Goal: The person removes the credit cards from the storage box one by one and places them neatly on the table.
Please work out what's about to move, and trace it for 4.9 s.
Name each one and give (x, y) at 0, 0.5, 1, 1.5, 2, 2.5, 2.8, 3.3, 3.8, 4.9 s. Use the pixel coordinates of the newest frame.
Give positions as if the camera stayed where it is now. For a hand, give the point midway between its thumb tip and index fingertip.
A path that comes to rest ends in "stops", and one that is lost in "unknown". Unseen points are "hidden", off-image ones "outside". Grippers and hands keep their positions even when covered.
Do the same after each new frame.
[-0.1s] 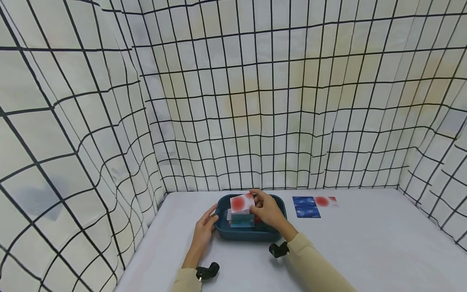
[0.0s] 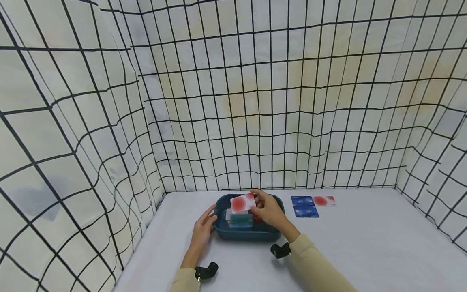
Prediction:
white card with red circle: (243, 203) (253, 205) (269, 202) (280, 198) (290, 193) (292, 194) (295, 193) (302, 192) (312, 192) (324, 196)
right hand: (241, 199) (252, 200) (268, 198) (279, 194) (288, 190) (291, 191) (294, 190) (301, 188) (310, 189) (322, 194)

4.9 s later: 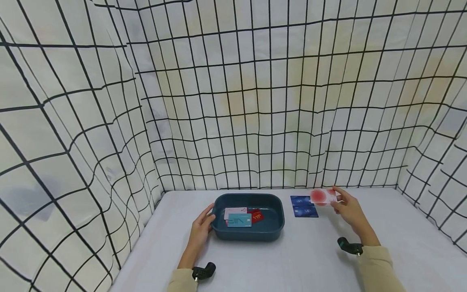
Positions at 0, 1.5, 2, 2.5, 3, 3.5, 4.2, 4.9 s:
white card with red circle: (323, 196) (330, 209) stops
right hand: (322, 194) (330, 206) (327, 207) (328, 209) (326, 211) stops

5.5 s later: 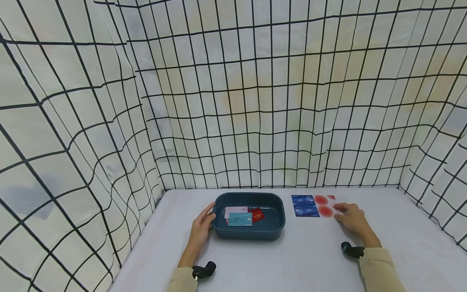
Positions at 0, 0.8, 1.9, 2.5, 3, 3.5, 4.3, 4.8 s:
right hand: (326, 210) (322, 191) (266, 199) (239, 213) (230, 215) (234, 220) (234, 218) (233, 214)

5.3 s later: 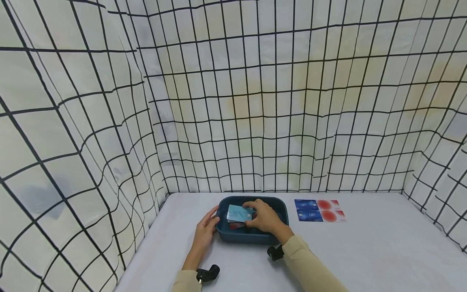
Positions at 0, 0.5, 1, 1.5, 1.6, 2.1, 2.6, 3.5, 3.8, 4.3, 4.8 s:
teal VIP card: (240, 214) (246, 213) (263, 215) (275, 212) (277, 212) (289, 216) (299, 218) (320, 222) (326, 225) (331, 231) (326, 230)
right hand: (235, 214) (242, 213) (258, 215) (269, 211) (272, 211) (283, 215) (295, 217) (314, 220) (321, 223) (326, 228) (321, 230)

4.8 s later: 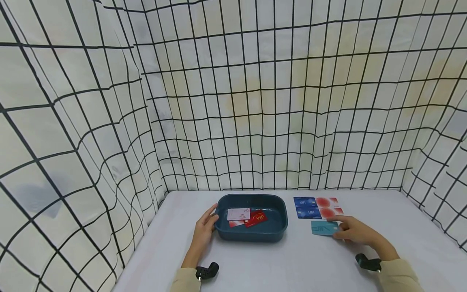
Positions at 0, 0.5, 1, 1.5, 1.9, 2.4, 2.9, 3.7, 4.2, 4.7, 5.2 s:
teal VIP card: (325, 228) (316, 228) (314, 227) stops
right hand: (319, 227) (310, 228) (309, 228) (308, 226) (308, 225) (308, 225) (309, 222) (308, 203) (283, 210) (253, 214) (235, 215)

